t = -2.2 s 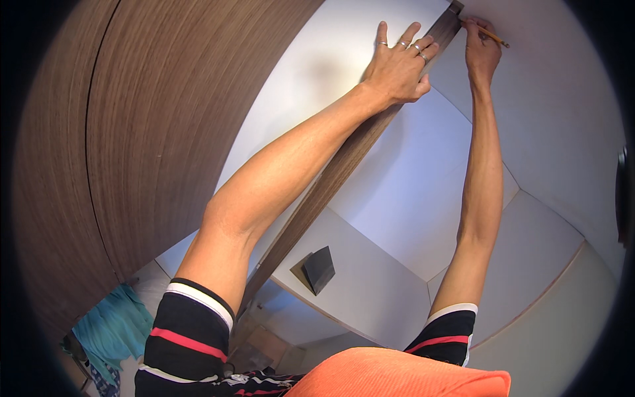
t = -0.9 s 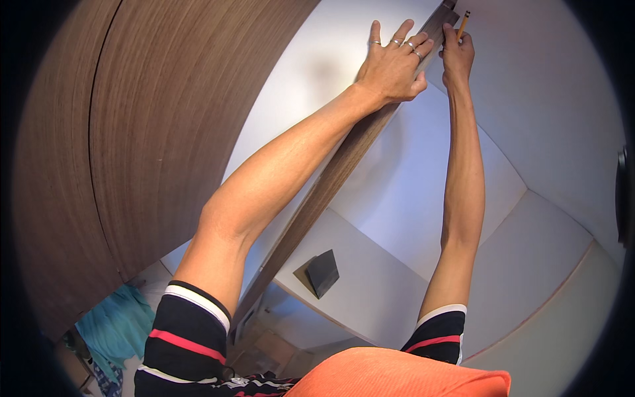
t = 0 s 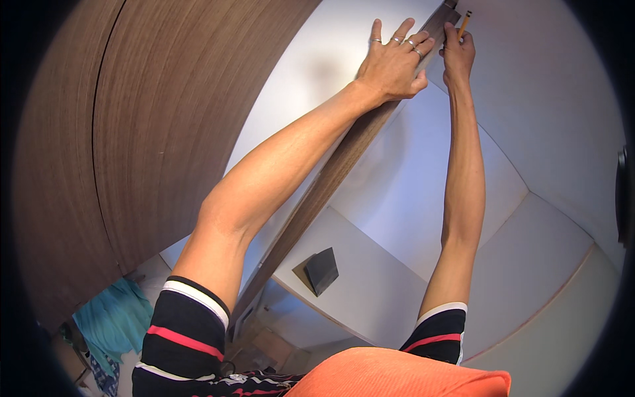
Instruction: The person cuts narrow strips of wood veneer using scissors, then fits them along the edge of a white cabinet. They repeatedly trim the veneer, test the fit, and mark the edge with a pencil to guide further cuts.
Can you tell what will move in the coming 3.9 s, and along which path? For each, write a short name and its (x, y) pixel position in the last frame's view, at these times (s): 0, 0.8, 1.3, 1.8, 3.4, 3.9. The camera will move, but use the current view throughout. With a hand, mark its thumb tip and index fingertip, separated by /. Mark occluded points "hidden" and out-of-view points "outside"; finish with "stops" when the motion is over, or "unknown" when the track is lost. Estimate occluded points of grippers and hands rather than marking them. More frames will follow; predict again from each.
wood-grain veneer strip: (333, 173) (333, 173) (333, 173) (337, 182) (212, 378) (198, 396)
yellow pencil: (463, 26) (465, 30) (466, 29) (483, 71) (337, 322) hidden
right hand: (447, 22)/(446, 30) (446, 22)/(447, 32) (448, 24)/(447, 31) (447, 48)/(438, 55) (216, 375)/(206, 367) (197, 391)/(195, 392)

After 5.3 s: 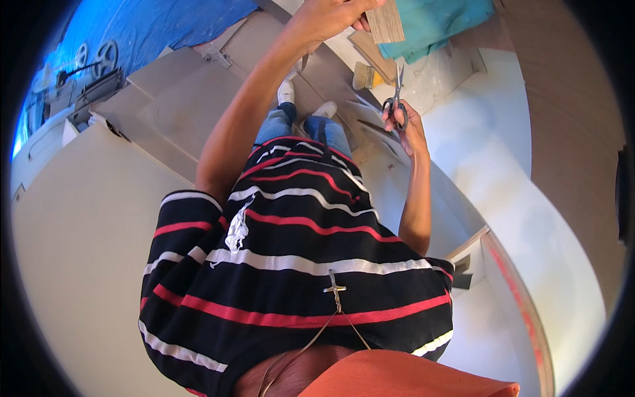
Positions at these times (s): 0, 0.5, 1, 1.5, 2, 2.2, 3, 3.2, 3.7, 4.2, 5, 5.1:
wood-grain veneer strip: (383, 18) (406, 43) (399, 47) (399, 56) (402, 57) (403, 57) (402, 58) (401, 60) (398, 64) stops
black-handled scissors: (396, 100) (404, 120) (397, 119) (395, 129) (398, 125) (399, 124) (399, 124) (398, 125) stops
left hand: outside/(378, 6) (410, 20)/(411, 30) (402, 25)/(406, 32) (403, 35)/(405, 38) (407, 37)/(410, 38) (408, 37)/(411, 38) (404, 39)/(407, 37) (405, 41)/(408, 37) (400, 42)/(401, 39) (398, 52)/(398, 51) stops
right hand: (395, 111)/(390, 111) (393, 132)/(385, 120) (390, 126)/(379, 117) (390, 134)/(375, 122) (386, 130)/(377, 118) (387, 128)/(378, 117) (380, 128)/(382, 124) (380, 128)/(382, 124) (376, 130)/(378, 126) stops

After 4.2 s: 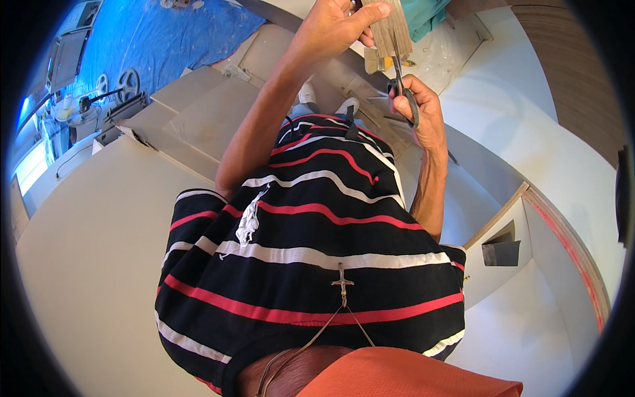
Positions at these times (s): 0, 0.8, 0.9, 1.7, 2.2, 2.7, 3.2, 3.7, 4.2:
wood-grain veneer strip: (389, 26) (387, 25) (386, 24) (385, 28) (381, 27) (382, 30) outside outside (327, 9)
black-handled scissors: (399, 78) (397, 76) (397, 76) (395, 77) (393, 76) (394, 79) (407, 76) (397, 54) (399, 59)
left hand: (386, 9)/(387, 11) (382, 7)/(382, 10) (384, 9)/(386, 11) (380, 9)/(380, 13) (376, 9)/(379, 13) (378, 12)/(379, 17) outside outside (374, 23)/(377, 9)
right hand: (388, 99)/(391, 96) (385, 96)/(389, 94) (386, 95)/(388, 92) (383, 96)/(388, 96) (380, 96)/(386, 95) (382, 96)/(387, 95) (401, 96)/(390, 84) (379, 72)/(382, 56) (377, 77)/(384, 63)

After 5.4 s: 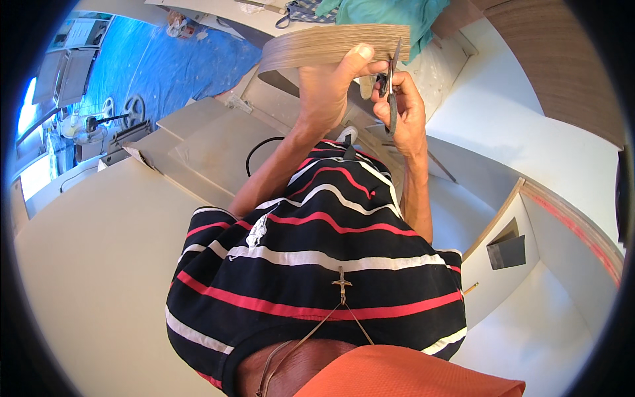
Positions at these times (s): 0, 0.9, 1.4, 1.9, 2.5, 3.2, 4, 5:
wood-grain veneer strip: (325, 45) (316, 46) (317, 48) (311, 48) (315, 50) (318, 50) (302, 39) (322, 59)
black-handled scissors: (390, 84) (382, 87) (385, 87) (381, 87) (383, 85) (384, 82) (405, 100) (378, 114)
left hand: (365, 52)/(366, 40) (359, 49)/(353, 41) (361, 53)/(353, 44) (356, 52)/(347, 44) (360, 60)/(349, 43) (362, 59)/(354, 43) (344, 53)/(342, 36) (338, 85)/(338, 71)
right hand: (374, 98)/(380, 87) (363, 102)/(377, 99) (378, 94)/(377, 97) (372, 96)/(372, 100) (365, 98)/(373, 98) (372, 94)/(373, 97) (422, 126)/(387, 105) (378, 137)/(384, 131)

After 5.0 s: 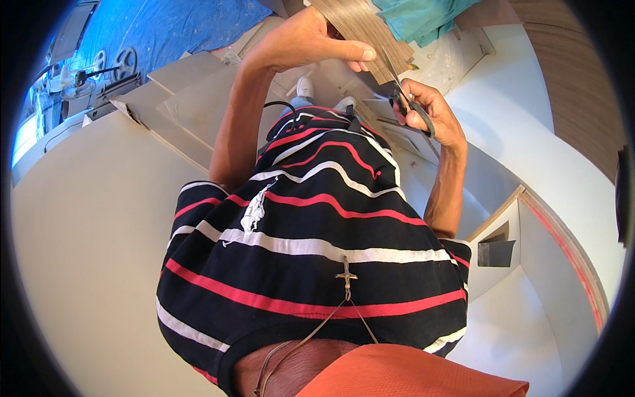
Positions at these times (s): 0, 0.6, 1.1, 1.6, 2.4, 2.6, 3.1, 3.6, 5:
wood-grain veneer strip: (357, 22) (365, 26) outside outside (328, 11) (324, 11) (317, 13) outside (372, 5)
black-handled scissors: (402, 92) (403, 94) (415, 76) (404, 55) (400, 56) (394, 54) (387, 52) (402, 68) (422, 89)
left hand: (371, 53)/(372, 39) (377, 59)/(372, 44) (377, 7)/(377, 5) (388, 24)/(388, 15) (381, 31)/(370, 20) (376, 30)/(365, 19) (367, 29)/(358, 17) (354, 10)/outside (403, 26)/(411, 14)
right hand: (399, 117)/(404, 111) (397, 120)/(404, 114) (411, 102)/(401, 90) (386, 79)/(385, 63) (377, 71)/(379, 68) (371, 71)/(375, 66) (363, 71)/(368, 61) (385, 75)/(398, 56) (399, 95)/(413, 84)

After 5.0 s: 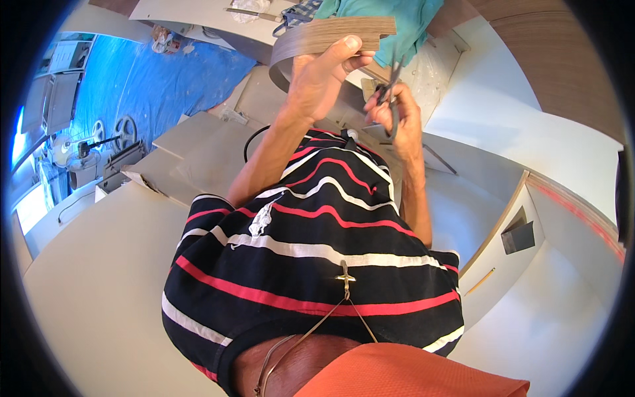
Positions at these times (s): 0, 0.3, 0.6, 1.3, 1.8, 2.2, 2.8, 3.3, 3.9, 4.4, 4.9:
wood-grain veneer strip: (319, 34) (321, 42) (300, 50) (289, 48) (268, 40) (277, 49) (268, 48) (280, 49) (283, 58) (286, 54) (298, 45)
black-handled scissors: (390, 95) (378, 81) (368, 68) (362, 68) (372, 80) (380, 43) (361, 61) (365, 90) (354, 95) (361, 98) (398, 57)
left hand: (349, 43)/(354, 30) (345, 48)/(354, 41) (339, 50)/(343, 47) (339, 55)/(327, 46) (305, 43)/(302, 30) (310, 48)/(307, 37) (300, 49)/(300, 39) (317, 67)/(319, 66) (316, 80)/(314, 69) (317, 76)/(317, 60) (332, 58)/(333, 42)
right hand: (371, 107)/(381, 94) (362, 102)/(367, 86) (354, 93)/(350, 74) (346, 90)/(353, 81) (353, 93)/(359, 77) (336, 56)/(365, 31) (341, 72)/(359, 58) (365, 117)/(373, 101) (357, 119)/(367, 106) (363, 120)/(369, 106) (360, 71)/(377, 54)

